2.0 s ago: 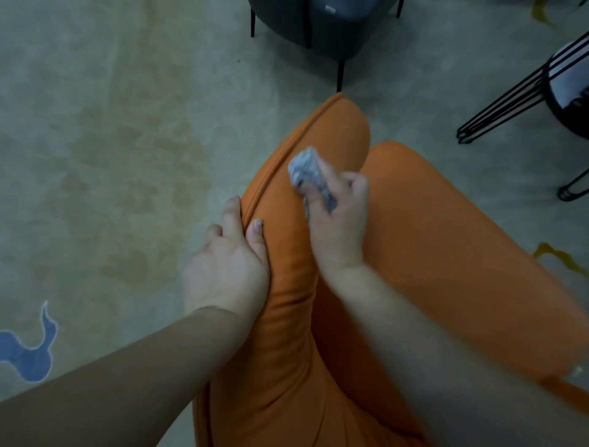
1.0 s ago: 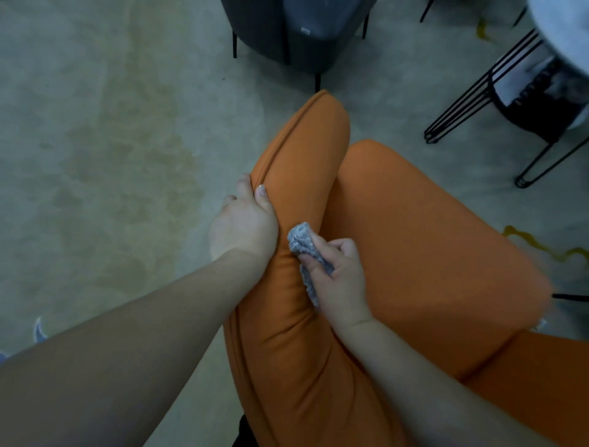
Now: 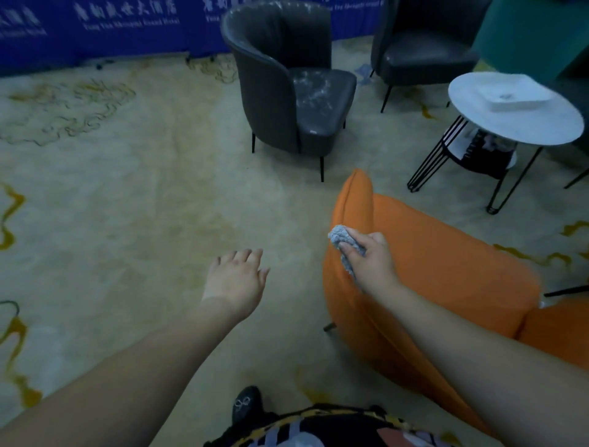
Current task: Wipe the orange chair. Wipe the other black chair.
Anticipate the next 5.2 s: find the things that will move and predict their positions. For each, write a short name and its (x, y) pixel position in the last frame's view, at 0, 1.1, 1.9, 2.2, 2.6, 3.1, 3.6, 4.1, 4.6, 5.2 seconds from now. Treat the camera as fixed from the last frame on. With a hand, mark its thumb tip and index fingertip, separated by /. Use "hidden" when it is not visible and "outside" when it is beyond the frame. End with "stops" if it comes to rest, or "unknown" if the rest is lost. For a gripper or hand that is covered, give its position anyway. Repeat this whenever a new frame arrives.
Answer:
small gray cleaning cloth: (343, 242) (314, 153) (331, 94) (346, 81) (367, 57) (363, 36) (342, 24) (319, 28) (317, 43) (313, 92)
left hand: (266, 266)/(259, 249) (248, 159)/(248, 153) (274, 89)/(276, 88) (295, 80)/(295, 78) (320, 59)/(319, 59) (320, 49)/(319, 49) (311, 41)/(306, 44) (311, 51)/(301, 57) (323, 67)/(313, 74) (333, 111)/(323, 116)
right hand: (342, 245)/(345, 229) (312, 150)/(319, 145) (329, 91)/(338, 90) (345, 78)/(352, 78) (367, 54)/(372, 54) (362, 33)/(366, 34) (342, 22)/(343, 22) (321, 27)/(315, 27) (319, 43)/(313, 42) (314, 91)/(308, 92)

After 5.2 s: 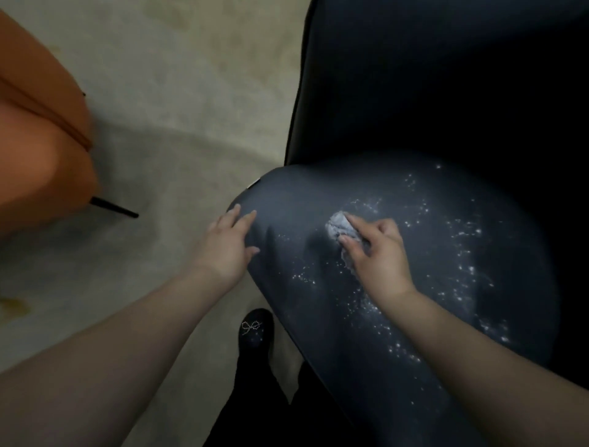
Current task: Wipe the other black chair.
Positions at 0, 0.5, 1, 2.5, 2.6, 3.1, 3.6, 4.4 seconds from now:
small gray cleaning cloth: (341, 229) (288, 224) (288, 234) (302, 247) (293, 245) (284, 286) (320, 281) (370, 213)
left hand: (255, 246)/(252, 207) (258, 244)/(258, 200) (251, 246)/(254, 202) (263, 251)/(255, 218) (270, 258)/(263, 223) (263, 268)/(267, 236) (278, 265)/(280, 235) (295, 234)/(299, 208)
right hand: (343, 237)/(346, 213) (297, 235)/(289, 212) (301, 242)/(286, 223) (314, 250)/(301, 233) (304, 255)/(292, 235) (298, 295)/(281, 279) (331, 291)/(319, 271) (371, 226)/(374, 203)

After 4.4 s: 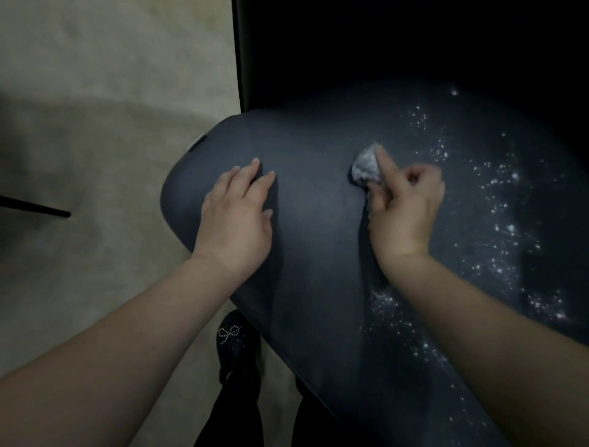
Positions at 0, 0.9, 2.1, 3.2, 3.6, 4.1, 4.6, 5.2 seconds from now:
small gray cleaning cloth: (368, 167) (405, 132) (428, 120) (471, 76) (476, 100) (479, 112) (477, 162) (545, 187)
left hand: (266, 209)/(267, 171) (314, 159)/(313, 122) (351, 141)/(352, 107) (361, 135)/(362, 102) (365, 135)/(364, 101) (384, 144)/(384, 110) (409, 145)/(409, 112) (438, 151)/(442, 121)
right hand: (372, 186)/(373, 150) (407, 144)/(417, 115) (418, 146)/(416, 118) (478, 102)/(480, 62) (487, 125)/(482, 92) (485, 138)/(473, 104) (466, 180)/(472, 149) (553, 194)/(540, 179)

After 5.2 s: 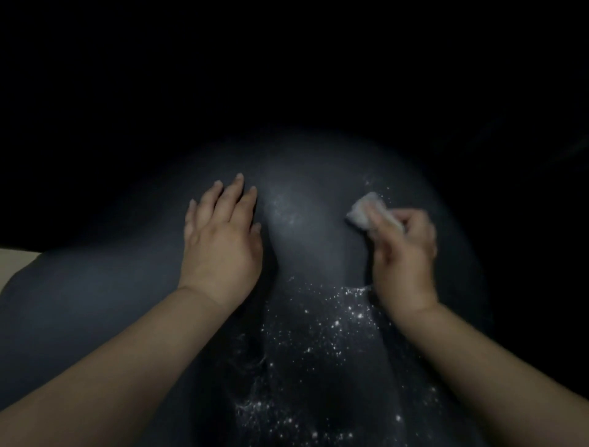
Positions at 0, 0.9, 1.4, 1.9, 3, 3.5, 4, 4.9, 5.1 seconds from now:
small gray cleaning cloth: (370, 213) (391, 197) (338, 215) (316, 225) (232, 405) (261, 417) (293, 422) (354, 420) outside
left hand: (253, 222)/(248, 187) (262, 219)/(263, 185) (211, 259)/(218, 226) (199, 307)/(204, 266) (174, 382)/(180, 332) (176, 409)/(179, 357) (182, 416)/(183, 363) (238, 410)/(243, 359) (237, 406)/(241, 357)
right hand: (376, 221)/(366, 205) (399, 214)/(385, 187) (350, 233)/(334, 203) (323, 236)/(314, 214) (244, 425)/(219, 399) (275, 427)/(250, 409) (311, 432)/(287, 409) (370, 435)/(344, 410) outside

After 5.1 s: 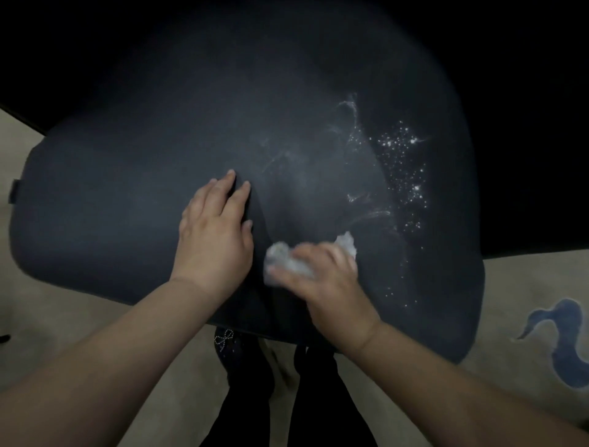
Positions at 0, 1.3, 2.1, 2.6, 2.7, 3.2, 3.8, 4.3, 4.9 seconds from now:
small gray cleaning cloth: (288, 264) (356, 259) (398, 180) (378, 160) (347, 194) (354, 184) (428, 125) (408, 87) (315, 129)
left hand: (245, 221)/(241, 183) (275, 233)/(276, 194) (281, 192)/(279, 156) (283, 175)/(280, 140) (286, 172)/(282, 138) (271, 152)/(267, 119) (270, 160)/(266, 127) (267, 149)/(265, 118) (266, 150)/(265, 119)
right hand: (295, 280)/(273, 266) (357, 277)/(342, 253) (401, 205)/(388, 169) (373, 171)/(376, 163) (353, 211)/(331, 189) (361, 204)/(347, 171) (427, 129)/(449, 98) (405, 92)/(429, 65) (318, 143)/(315, 106)

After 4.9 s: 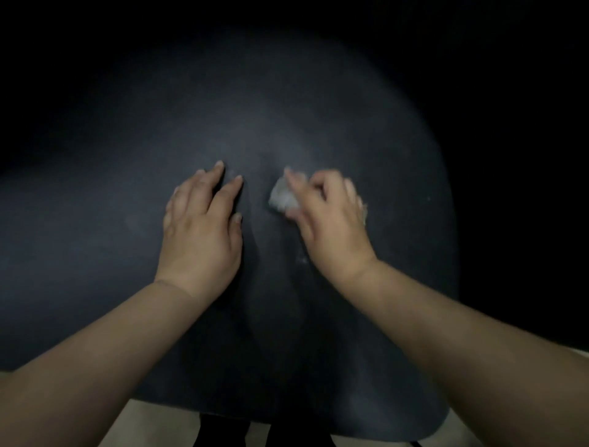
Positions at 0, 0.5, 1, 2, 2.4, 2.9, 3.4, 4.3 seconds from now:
small gray cleaning cloth: (288, 193) (283, 237) (279, 267) (382, 219) (446, 222) (446, 182) (422, 129) (284, 159)
left hand: (234, 215)/(233, 179) (224, 216)/(224, 181) (211, 240)/(210, 202) (269, 234)/(266, 194) (309, 243)/(302, 196) (303, 242)/(302, 197) (257, 212)/(252, 180) (147, 245)/(141, 207)
right hand: (292, 208)/(288, 169) (282, 250)/(271, 216) (284, 279)/(271, 246) (379, 234)/(394, 199) (438, 231)/(467, 206) (453, 182)/(465, 181) (438, 120)/(440, 131) (290, 172)/(285, 136)

